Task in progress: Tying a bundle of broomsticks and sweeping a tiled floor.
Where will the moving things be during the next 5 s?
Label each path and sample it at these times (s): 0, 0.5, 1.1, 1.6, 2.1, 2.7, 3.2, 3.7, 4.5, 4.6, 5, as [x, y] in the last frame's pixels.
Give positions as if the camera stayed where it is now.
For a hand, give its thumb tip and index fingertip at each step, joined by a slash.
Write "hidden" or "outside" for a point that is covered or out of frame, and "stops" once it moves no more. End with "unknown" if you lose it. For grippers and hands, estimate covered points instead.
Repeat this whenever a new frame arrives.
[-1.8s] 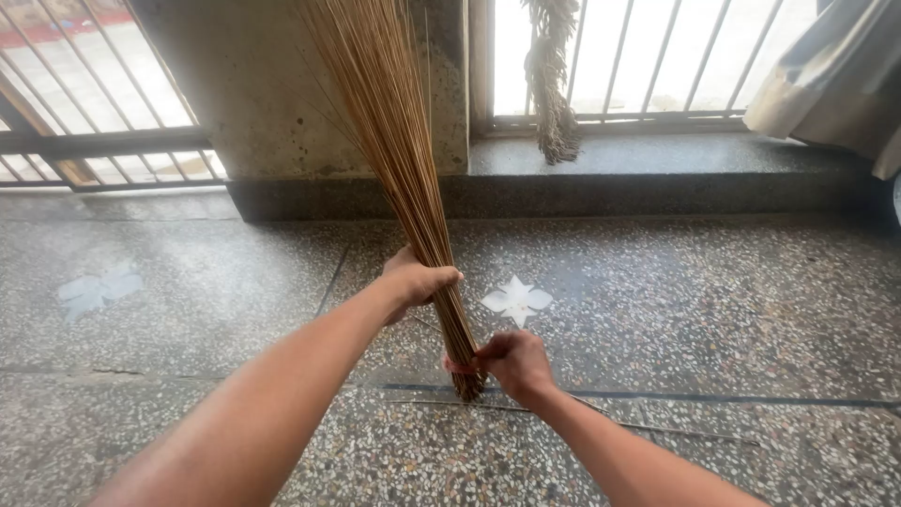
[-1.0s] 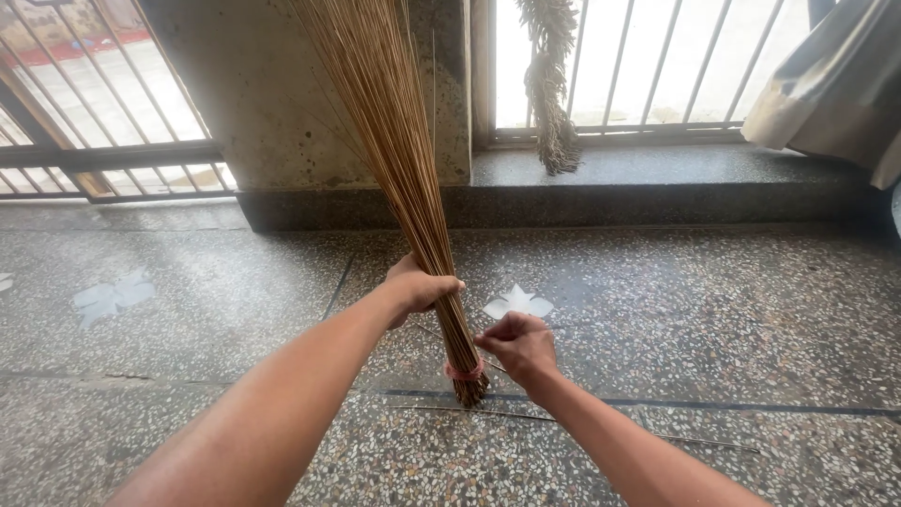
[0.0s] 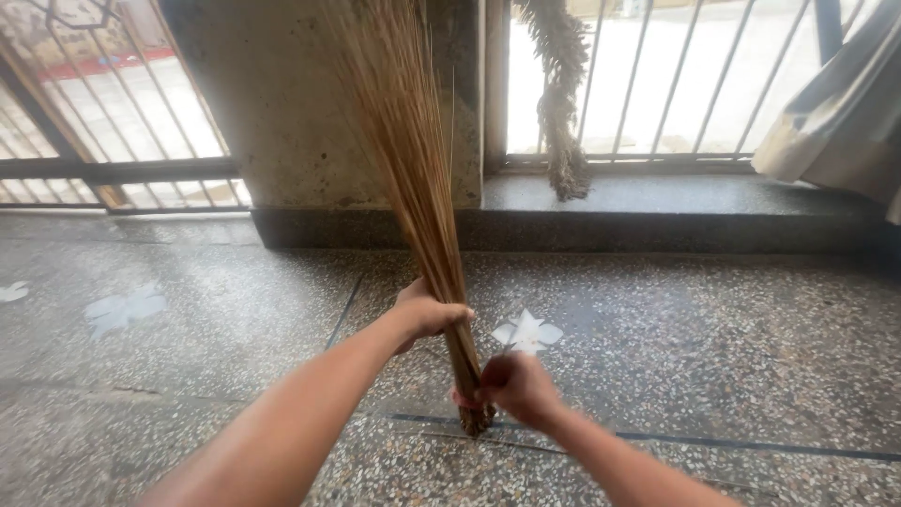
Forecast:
thin loose broomstick: hidden hidden [515, 400] [544, 346] [578, 284] [563, 288] [618, 272] [631, 259] [539, 253] [526, 243] hidden
left hand: [471, 316]/[452, 289] [469, 313]/[452, 294] [474, 317]/[458, 293] [477, 316]/[459, 290] [474, 311]/[461, 293] [472, 302]/[459, 290] [467, 300]/[457, 291] [466, 298]/[456, 292] [475, 303]/[461, 291] stops
right hand: [485, 389]/[484, 392] [476, 379]/[481, 381] [537, 413]/[549, 420] [564, 377]/[566, 384] [515, 343]/[513, 345] [497, 341]/[495, 341] [517, 348]/[512, 346] [515, 346]/[510, 348] [479, 376]/[474, 381] [481, 378]/[480, 382] [483, 376]/[492, 385]

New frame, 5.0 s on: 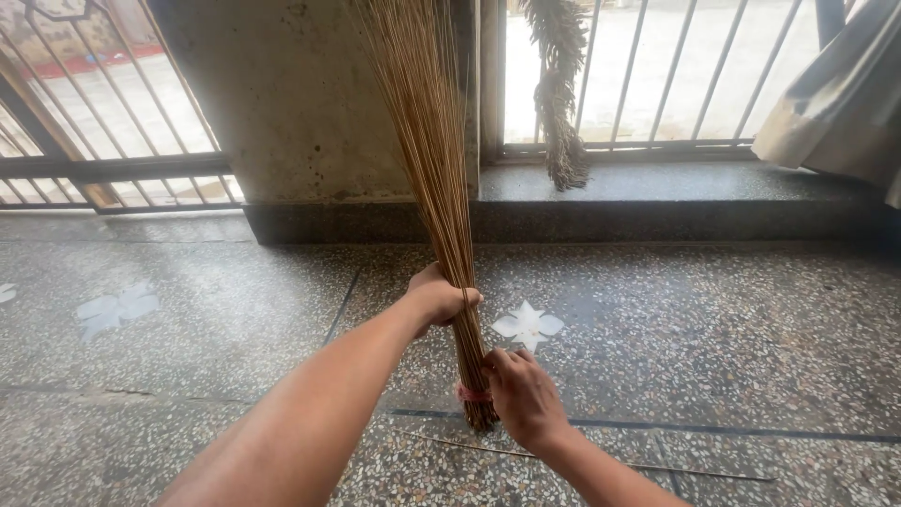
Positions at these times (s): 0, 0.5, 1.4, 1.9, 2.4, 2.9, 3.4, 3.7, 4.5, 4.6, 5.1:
bundle of broomsticks with pink band: [446, 223] [470, 218] [474, 219] [472, 216] [470, 216] [473, 216] [476, 218] [457, 220] [441, 223] stops
thin loose broomstick: [619, 466] [595, 453] [570, 384] [574, 308] [579, 212] [588, 257] [551, 276] [606, 227] [539, 248] [506, 226] [499, 232]
left hand: [478, 298]/[466, 285] [491, 306]/[479, 287] [499, 306]/[486, 285] [496, 307]/[483, 284] [494, 304]/[482, 285] [493, 301]/[481, 286] [498, 302]/[485, 284] [483, 298]/[470, 294] [468, 296]/[455, 296] stops
right hand: [486, 367]/[495, 376] [545, 446]/[544, 447] [584, 371]/[588, 380] [644, 304]/[638, 304] [584, 239]/[576, 245] [559, 299]/[561, 294] [505, 347]/[509, 352] [525, 322]/[524, 332] [488, 342]/[487, 345] [476, 345]/[478, 352] [478, 368]/[480, 377]

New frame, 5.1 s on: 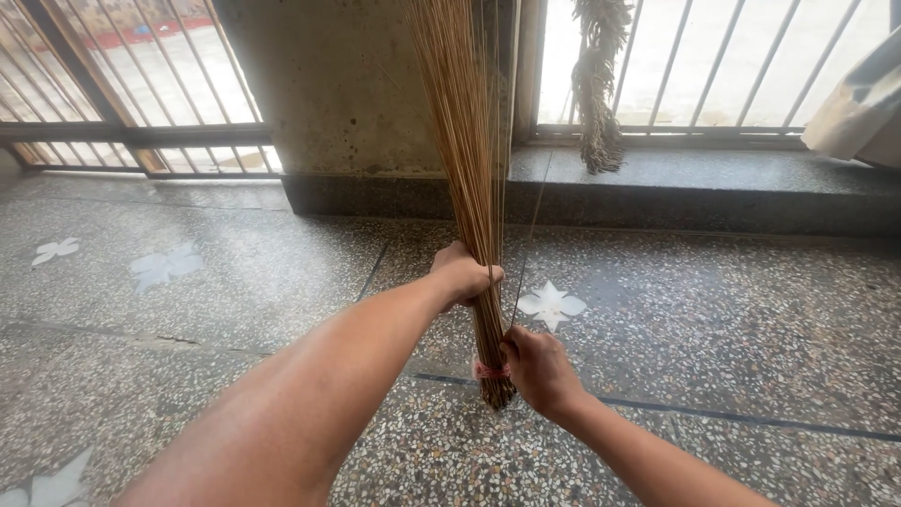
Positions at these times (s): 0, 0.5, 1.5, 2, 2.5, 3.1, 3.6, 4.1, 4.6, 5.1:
bundle of broomsticks with pink band: [473, 201] [479, 199] [488, 171] [420, 192] [301, 274] [363, 371] [361, 360] [356, 370] [366, 379] [373, 380]
thin loose broomstick: [538, 204] [511, 214] hidden hidden hidden hidden hidden hidden hidden hidden
left hand: [499, 273]/[484, 265] [503, 271]/[488, 267] [514, 224]/[505, 211] [441, 298]/[471, 271] [385, 311]/[389, 301] [416, 344]/[417, 317] [412, 340]/[413, 336] [418, 355]/[418, 349] [427, 354]/[413, 320] [430, 341]/[434, 324]
right hand: [504, 341]/[505, 350] [505, 364]/[509, 369] [488, 310]/[498, 299] [453, 304]/[462, 284] [456, 315]/[461, 329] [422, 298]/[430, 282] [427, 294]/[434, 263] [435, 290]/[434, 281] [438, 279]/[440, 291] [433, 279]/[435, 272]

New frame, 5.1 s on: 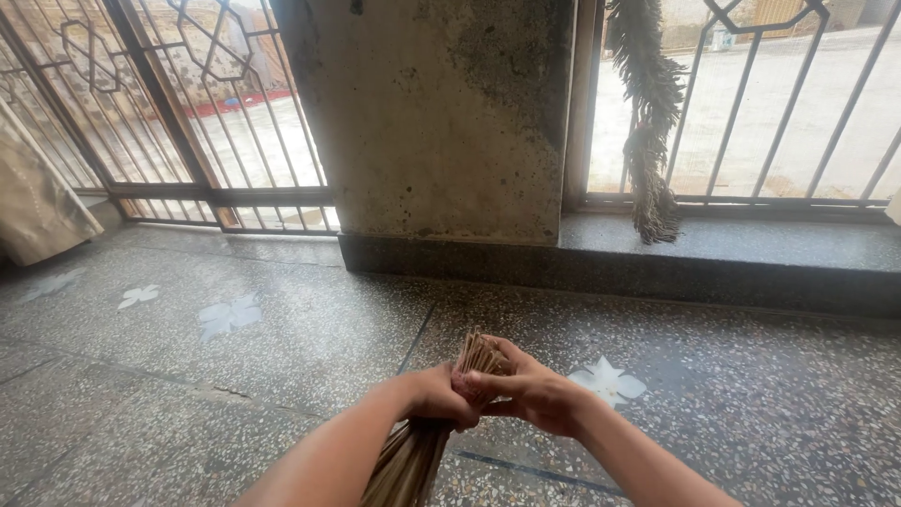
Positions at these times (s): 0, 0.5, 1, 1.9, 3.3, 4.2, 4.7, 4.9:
bundle of broomsticks with pink band: [408, 465] [406, 460] [420, 458] [436, 458] [444, 450] [427, 423] [382, 251] [409, 262]
left hand: [468, 424]/[471, 404] [470, 417]/[469, 404] [473, 415]/[468, 413] [482, 430]/[468, 420] [473, 385]/[469, 390] [471, 395]/[462, 354] [423, 323]/[435, 313] [462, 356]/[463, 327]
right hand: [472, 359]/[474, 349] [475, 368]/[473, 344] [470, 361]/[469, 347] [473, 344]/[471, 363] [497, 364]/[493, 364] [500, 328]/[521, 315] [576, 325]/[578, 347] [540, 335]/[546, 348]

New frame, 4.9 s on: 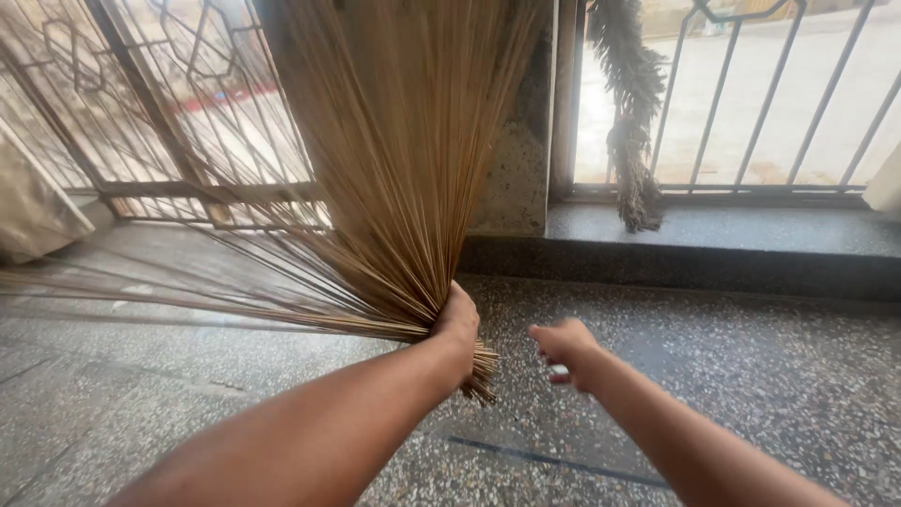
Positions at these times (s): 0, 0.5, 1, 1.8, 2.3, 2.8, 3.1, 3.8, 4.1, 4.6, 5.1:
bundle of broomsticks with pink band: [394, 253] [452, 255] [471, 231] [492, 249] [498, 246] [487, 236] [477, 234] [469, 224] [476, 226] [479, 246] [486, 244]
left hand: [446, 352]/[451, 321] [437, 312]/[455, 303] [481, 293]/[479, 285] [527, 316]/[506, 301] [531, 293]/[519, 279] [527, 290]/[510, 282] [522, 281]/[499, 275] [509, 266]/[485, 257] [501, 273]/[490, 264] [492, 322]/[500, 295] [496, 309]/[496, 275]
right hand: [531, 331]/[538, 345] [455, 407]/[457, 353] [455, 390]/[461, 371] [470, 404]/[478, 379] [488, 388]/[494, 376] [484, 365]/[493, 356] [481, 350]/[485, 343] [464, 319]/[471, 313] [463, 318]/[471, 315] [461, 369]/[468, 353] [467, 382]/[471, 364]

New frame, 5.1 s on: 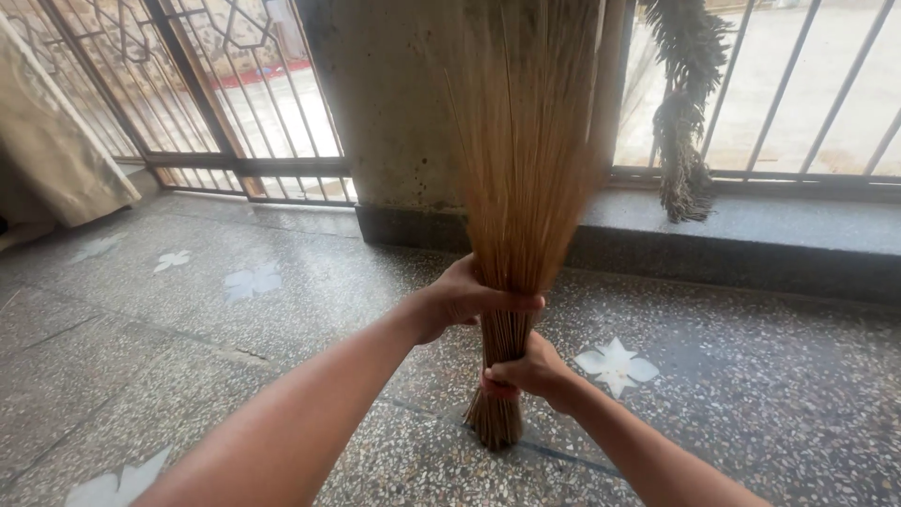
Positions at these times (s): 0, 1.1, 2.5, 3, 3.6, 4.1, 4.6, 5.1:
bundle of broomsticks with pink band: [517, 239] [496, 233] [546, 249] [511, 221] [535, 247] [538, 264] [519, 258] [528, 260]
left hand: [532, 308]/[527, 272] [543, 294]/[513, 281] [555, 348]/[549, 334] [542, 285]/[534, 280] [553, 319]/[546, 315] [550, 381]/[535, 367] [563, 353]/[546, 345] [571, 369]/[558, 358]
right hand: [489, 378]/[493, 360] [486, 345]/[497, 348] [498, 385]/[510, 381] [492, 341]/[508, 338] [502, 350]/[511, 347] [515, 373]/[524, 382] [520, 373]/[528, 371] [526, 382]/[532, 385]

